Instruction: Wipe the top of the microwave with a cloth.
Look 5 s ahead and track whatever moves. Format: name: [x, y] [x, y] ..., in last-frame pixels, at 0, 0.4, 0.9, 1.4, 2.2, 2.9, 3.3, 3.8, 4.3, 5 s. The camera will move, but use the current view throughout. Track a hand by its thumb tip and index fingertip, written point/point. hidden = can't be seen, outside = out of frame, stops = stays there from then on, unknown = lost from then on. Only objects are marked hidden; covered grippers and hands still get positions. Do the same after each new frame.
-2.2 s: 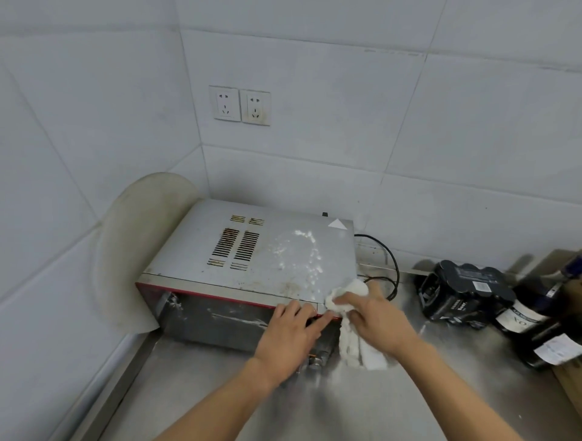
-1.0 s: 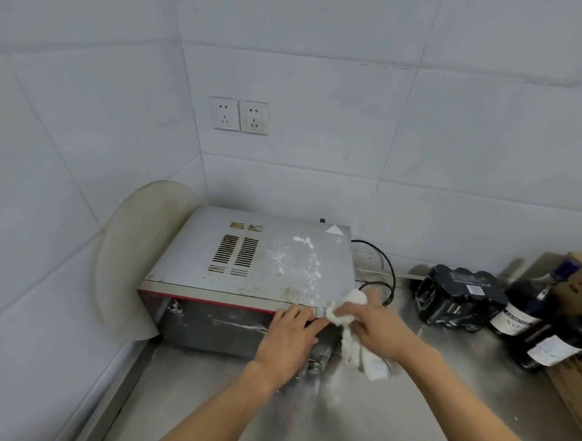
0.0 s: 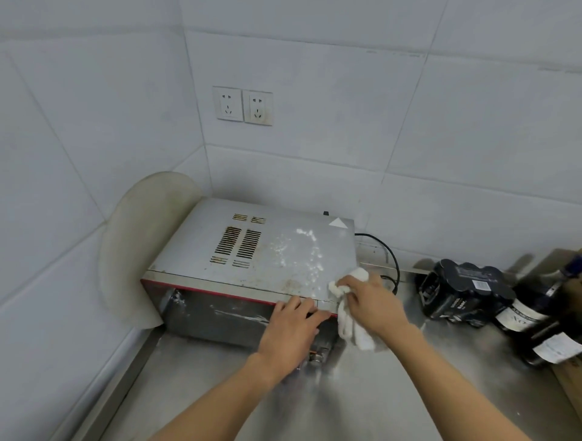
white cloth: [348, 312] [351, 318] [347, 313] [342, 300] [341, 282] [342, 292] [339, 269] [338, 259] [339, 257] [339, 264]
left hand: [318, 340]/[328, 316] [318, 337]/[328, 316] [318, 337]/[329, 316] [320, 337]/[329, 317] [319, 336]/[328, 316] [320, 331]/[330, 316] stops
right hand: [349, 290]/[340, 282] [352, 293]/[345, 287] [345, 293]/[341, 287] [337, 276]/[344, 276] [337, 265]/[342, 245] [338, 267]/[335, 257] [338, 244]/[343, 240] [336, 235]/[341, 229] [335, 238]/[336, 231] [334, 245]/[334, 235]

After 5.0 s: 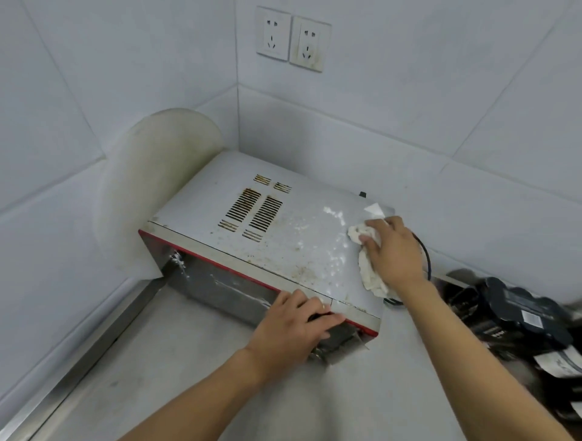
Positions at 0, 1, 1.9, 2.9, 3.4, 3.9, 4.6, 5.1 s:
white cloth: [366, 260] [350, 270] [356, 313] [333, 319] [343, 325] [348, 295] [355, 261] [353, 268]
left hand: [328, 332]/[341, 314] [324, 331]/[345, 314] [322, 335]/[346, 315] [304, 342]/[328, 323] [302, 343]/[327, 325] [321, 348]/[334, 331] [327, 329]/[342, 310] [328, 327]/[343, 309]
right hand: [366, 237]/[369, 224] [343, 244]/[344, 231] [343, 288]/[339, 272] [320, 300]/[309, 290] [338, 296]/[331, 284] [347, 267]/[343, 254] [354, 232]/[352, 223] [353, 236]/[351, 228]

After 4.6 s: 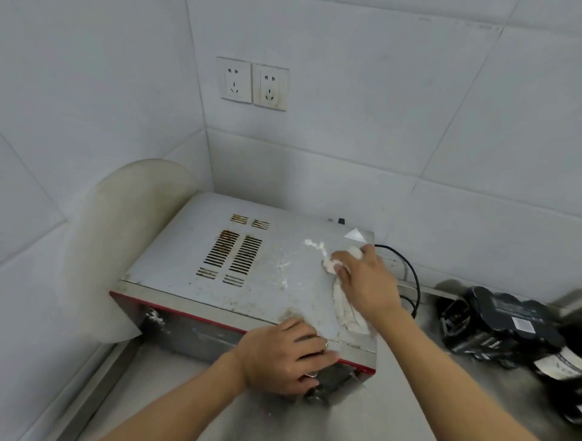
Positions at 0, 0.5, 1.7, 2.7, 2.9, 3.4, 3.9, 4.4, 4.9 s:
white cloth: [342, 293] [341, 301] [326, 264] [319, 255] [326, 272] [328, 280] [330, 287] [323, 293] [318, 287]
right hand: [337, 263]/[334, 254] [336, 268]/[333, 259] [328, 240]/[326, 230] [323, 240]/[322, 227] [327, 253]/[316, 241] [325, 259]/[316, 249] [323, 261]/[308, 254] [318, 274]/[303, 267] [313, 264]/[297, 257]

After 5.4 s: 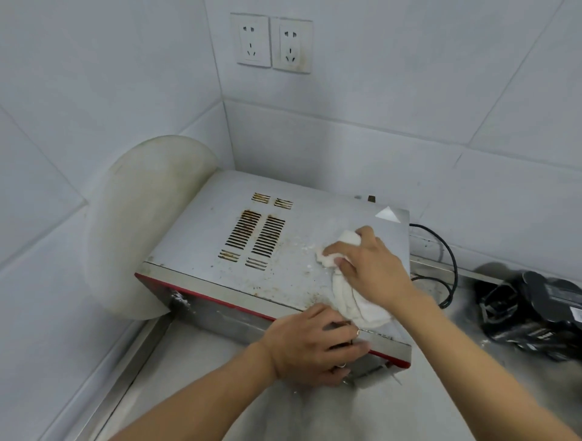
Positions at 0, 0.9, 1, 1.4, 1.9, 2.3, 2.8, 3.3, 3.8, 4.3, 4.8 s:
white cloth: [346, 283] [349, 249] [350, 263] [345, 263] [343, 284] [335, 259] [325, 259] [335, 262] [327, 290] [343, 297] [352, 286]
right hand: [338, 257]/[325, 248] [344, 222]/[333, 215] [343, 240]/[330, 233] [342, 241]/[326, 234] [339, 263]/[322, 254] [333, 242]/[318, 233] [320, 240]/[305, 233] [332, 246]/[318, 238] [325, 300]/[308, 298] [347, 295]/[327, 292] [352, 274]/[335, 263]

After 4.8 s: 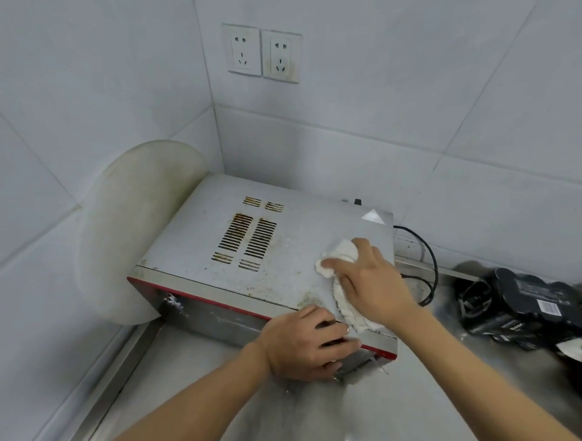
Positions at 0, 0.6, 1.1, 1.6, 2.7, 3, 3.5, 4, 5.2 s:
white cloth: [342, 285] [342, 267] [336, 265] [332, 263] [306, 254] [303, 270] [308, 245] [308, 254] [323, 259]
right hand: [342, 273]/[326, 263] [341, 271]/[331, 263] [335, 274]/[329, 260] [336, 264]/[321, 246] [303, 246]/[291, 234] [309, 274]/[291, 268] [311, 243]/[302, 232] [308, 241]/[294, 232] [345, 301]/[335, 289]

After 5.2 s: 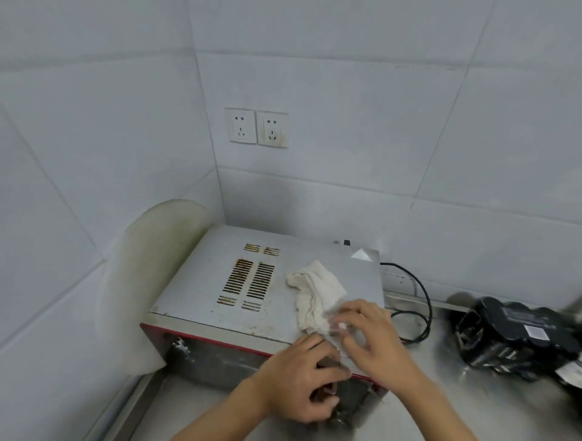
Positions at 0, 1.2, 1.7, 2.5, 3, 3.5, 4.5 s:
white cloth: [316, 295] [315, 333] [308, 335] [300, 342] [290, 363] [293, 351] [303, 312]
left hand: [336, 395]/[347, 373] [314, 324]/[311, 296] [324, 338]/[318, 300] [318, 331]/[319, 312] [306, 342]/[305, 320] [308, 333]/[307, 312] [315, 297]/[315, 280]
right hand: [338, 332]/[328, 322] [341, 340]/[342, 321] stops

